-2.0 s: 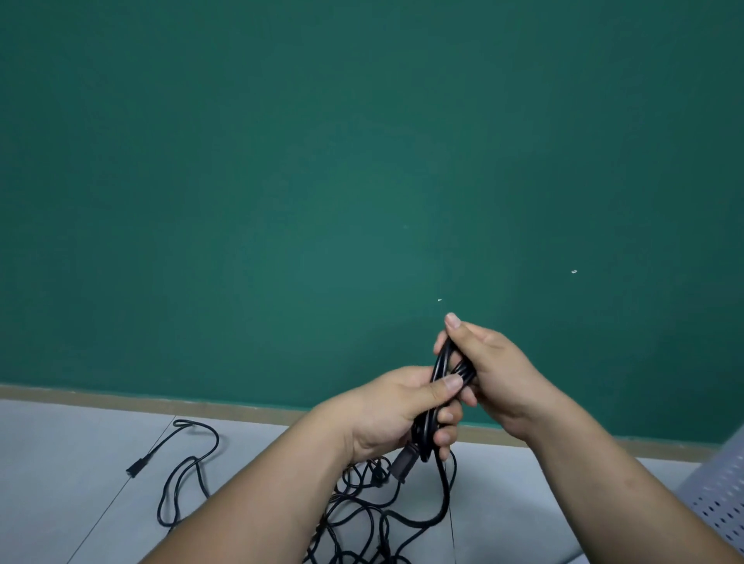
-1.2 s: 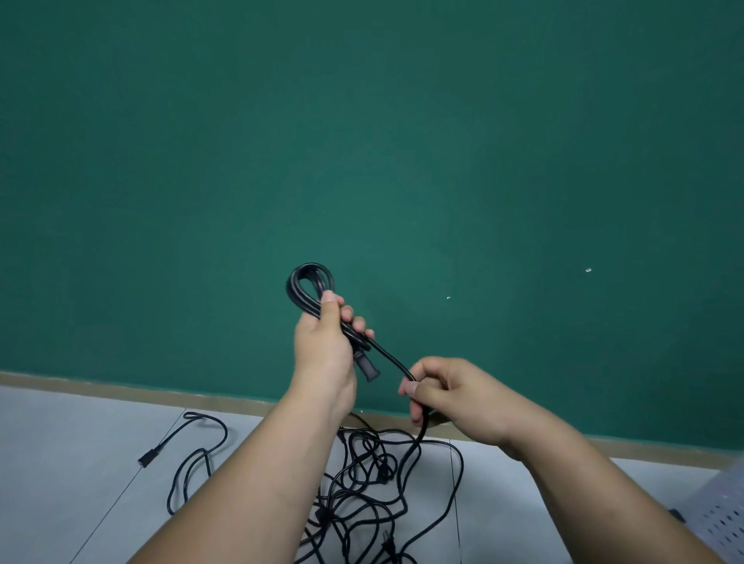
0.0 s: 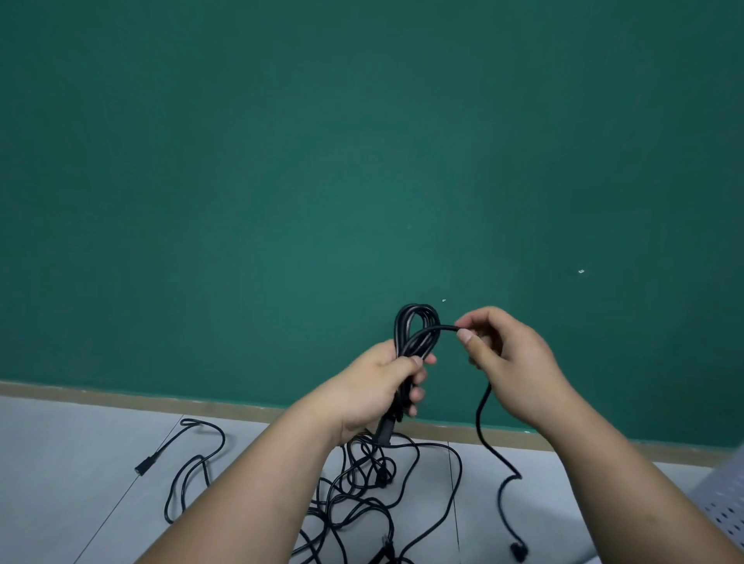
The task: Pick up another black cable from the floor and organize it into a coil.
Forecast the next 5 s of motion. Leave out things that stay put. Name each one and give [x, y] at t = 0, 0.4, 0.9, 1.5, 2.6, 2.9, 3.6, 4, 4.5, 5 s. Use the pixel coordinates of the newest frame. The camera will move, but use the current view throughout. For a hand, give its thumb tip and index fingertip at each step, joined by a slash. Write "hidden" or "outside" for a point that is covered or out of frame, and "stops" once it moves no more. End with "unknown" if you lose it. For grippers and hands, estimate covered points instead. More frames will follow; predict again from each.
black power cable: [412, 347] [422, 347] [432, 344] [434, 347] [431, 372] [386, 329] [310, 291] [414, 372] [430, 375] [429, 372]
left hand: [418, 360]/[432, 363] [427, 362]/[431, 375] [435, 356]/[444, 364] [441, 353]/[441, 366] [448, 376]/[452, 397] [401, 327]/[410, 342] [322, 294]/[319, 303] [418, 341]/[422, 388] [453, 402]/[436, 401] [446, 385]/[436, 409]
right hand: [457, 335]/[459, 333] [454, 319]/[452, 316] [469, 317]/[456, 312] [457, 319]/[446, 308] [445, 319]/[436, 332] [427, 347]/[409, 375] [409, 400]/[413, 406] [428, 346]/[432, 341] [444, 335]/[455, 334] [445, 335]/[429, 335]

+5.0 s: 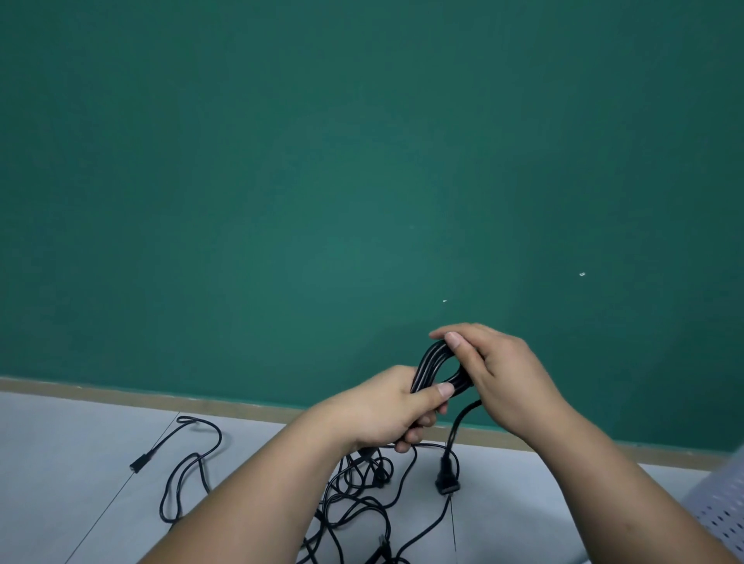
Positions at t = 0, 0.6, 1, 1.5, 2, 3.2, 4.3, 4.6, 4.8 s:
black power cable: [432, 372] [452, 357] [438, 360] [471, 367] [392, 343] [461, 393] [421, 348] [440, 374] [457, 382]
left hand: [449, 386]/[439, 409] [451, 357]/[451, 380] [436, 371]/[425, 386] [465, 380]/[448, 395] [388, 346]/[365, 359] [453, 400]/[427, 395] [429, 377]/[401, 354] [439, 386]/[408, 375] [449, 391]/[420, 381]
right hand: [449, 336]/[432, 335] [452, 319]/[457, 333] [452, 328]/[443, 335] [468, 351]/[461, 358] [411, 400]/[408, 405] [467, 358]/[461, 355] [445, 353]/[446, 349] [448, 351]/[463, 345] [464, 358]/[469, 350]

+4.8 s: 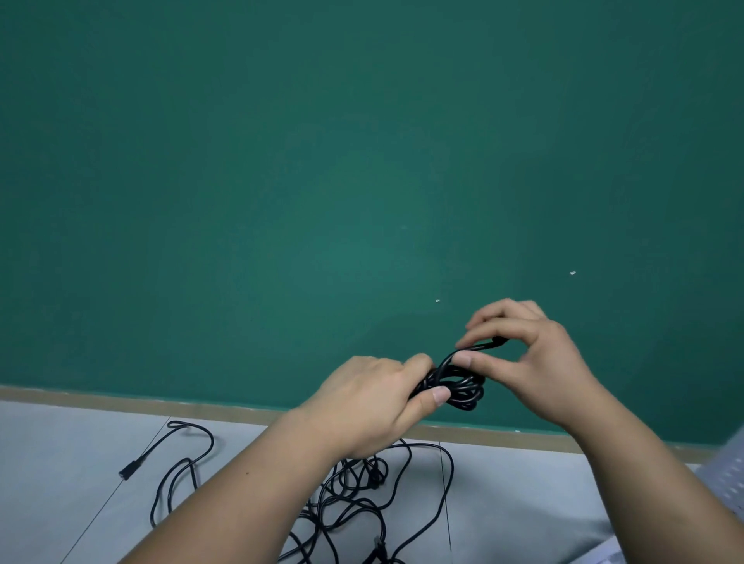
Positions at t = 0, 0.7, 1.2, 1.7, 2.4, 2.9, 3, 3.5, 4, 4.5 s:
black power cable: [451, 383] [390, 315] [379, 321] [391, 326] [414, 320] [429, 328] [430, 326] [425, 301] [437, 323] [424, 321]
left hand: [443, 392]/[413, 381] [370, 304]/[388, 322] [364, 302]/[394, 321] [380, 308]/[409, 330] [394, 303]/[424, 328] [412, 309]/[434, 335] [415, 306]/[437, 330] [429, 314]/[424, 322] [425, 351]/[432, 327] [414, 312]/[420, 327]
right hand: [457, 358]/[462, 350] [429, 338]/[416, 333] [415, 349]/[398, 337] [423, 329]/[430, 313] [445, 320]/[440, 307] [448, 324]/[438, 309] [447, 323]/[447, 306] [454, 320]/[454, 297] [433, 336]/[451, 303] [418, 361]/[439, 297]

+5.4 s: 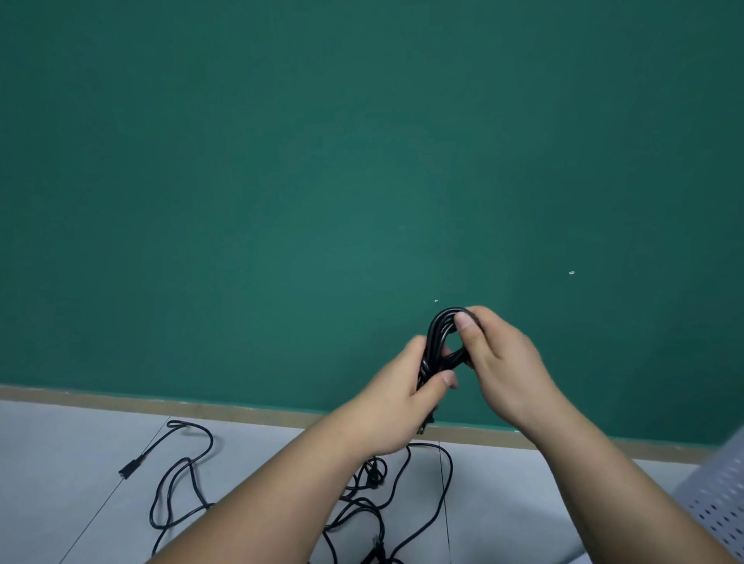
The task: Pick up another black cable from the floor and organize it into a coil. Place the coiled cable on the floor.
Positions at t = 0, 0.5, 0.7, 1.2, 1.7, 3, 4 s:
black power cable: [439, 349] [451, 361] [455, 357] [445, 387] [510, 523] outside outside
left hand: [448, 370]/[448, 360] [459, 374]/[443, 362] [459, 375]/[436, 374] [453, 400]/[440, 404] [507, 557]/[503, 548] outside outside
right hand: [459, 315]/[451, 335] [460, 315]/[473, 350] [459, 323]/[469, 354] [474, 362]/[467, 382] [510, 543]/[496, 545] outside outside

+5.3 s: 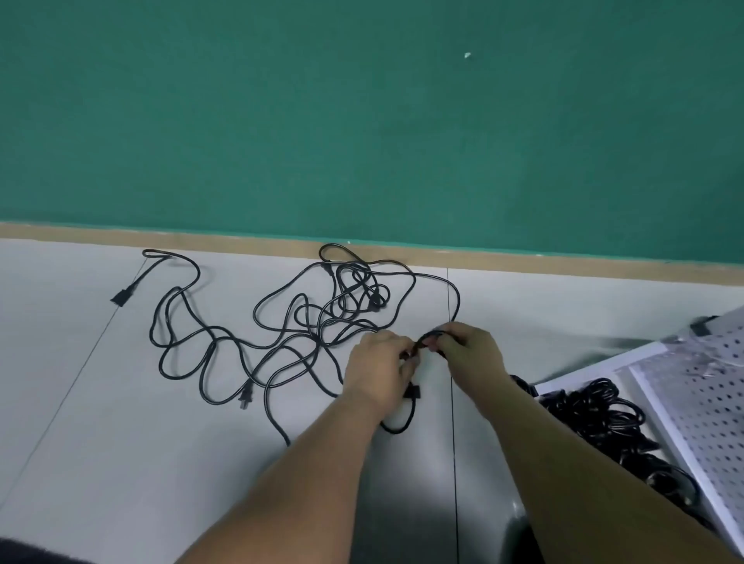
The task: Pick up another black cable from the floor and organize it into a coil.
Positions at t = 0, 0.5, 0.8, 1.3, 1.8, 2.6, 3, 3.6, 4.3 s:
black power cable: [423, 340] [409, 115] outside [438, 128] [458, 131] [388, 104] [286, 88] [465, 108] [430, 111]
left hand: [416, 354]/[417, 349] [371, 155]/[385, 168] outside [447, 93]/[484, 116] [431, 76]/[460, 155] [380, 29]/[407, 66] [232, 14]/[278, 24] [502, 27]/[482, 123] [422, 79]/[446, 91]
right hand: [443, 342]/[425, 341] [466, 108]/[446, 87] unknown

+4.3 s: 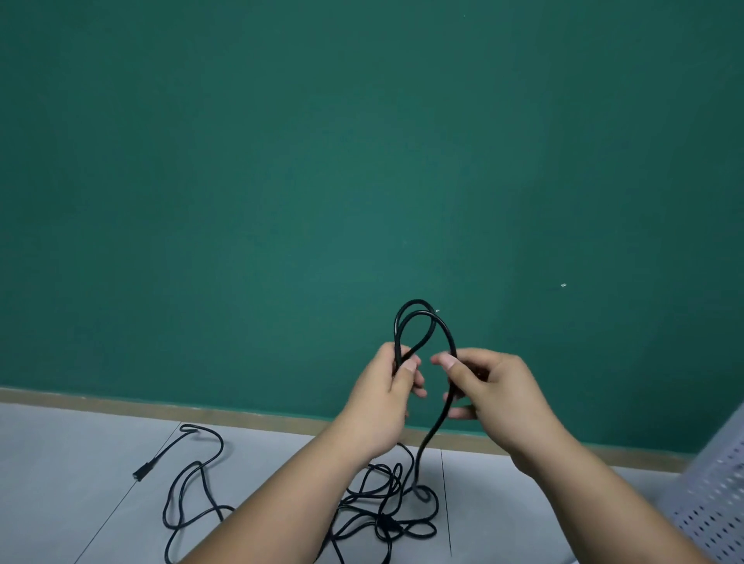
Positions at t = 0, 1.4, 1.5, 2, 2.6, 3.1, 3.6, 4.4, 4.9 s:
black power cable: [416, 340] [438, 375] [441, 374] [435, 368] [448, 375] [357, 327] [364, 319] [432, 361] [431, 355]
left hand: [410, 359]/[420, 364] [433, 399]/[443, 407] [436, 393]/[445, 400] [436, 374]/[438, 381] [452, 388]/[455, 405] [365, 325]/[374, 333] [369, 328]/[379, 340] [438, 376]/[444, 393] [433, 367]/[433, 391]
right hand: [444, 358]/[433, 364] [456, 344]/[448, 344] [457, 343]/[442, 332] [453, 336]/[444, 338] [461, 335]/[450, 338] [398, 413]/[395, 439] [435, 354]/[426, 354] [460, 335]/[454, 330] [462, 335]/[452, 332]

